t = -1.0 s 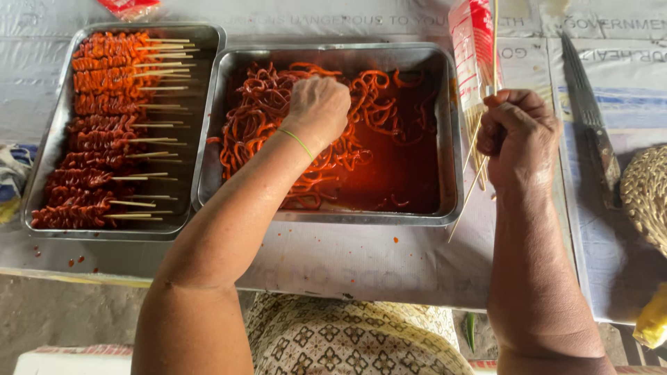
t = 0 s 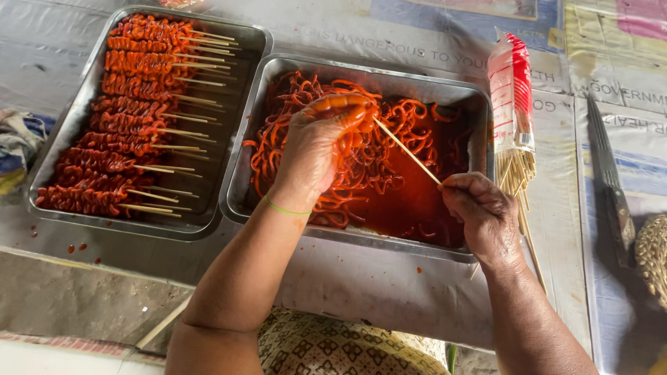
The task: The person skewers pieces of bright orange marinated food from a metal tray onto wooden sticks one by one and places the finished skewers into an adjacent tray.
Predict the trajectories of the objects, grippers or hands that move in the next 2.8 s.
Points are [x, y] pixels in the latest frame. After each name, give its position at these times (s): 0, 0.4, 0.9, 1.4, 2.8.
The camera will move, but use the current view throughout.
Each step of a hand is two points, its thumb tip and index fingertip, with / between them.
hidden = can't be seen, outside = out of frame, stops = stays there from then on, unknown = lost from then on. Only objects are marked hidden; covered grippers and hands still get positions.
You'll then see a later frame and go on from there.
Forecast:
wooden skewer: [410, 154] [409, 154] [411, 156] [423, 144] [411, 162]
orange marinated food strip: [362, 118] [365, 126] [373, 133] [379, 133] [377, 144]
left hand: [356, 110]/[360, 99] [361, 114]/[364, 103] [369, 119]/[377, 112] [373, 128]/[378, 120] [377, 135]/[382, 124]
right hand: [450, 192]/[445, 185] [449, 193]/[444, 187] [446, 194]/[442, 186] [458, 186]/[458, 179] [449, 195]/[448, 185]

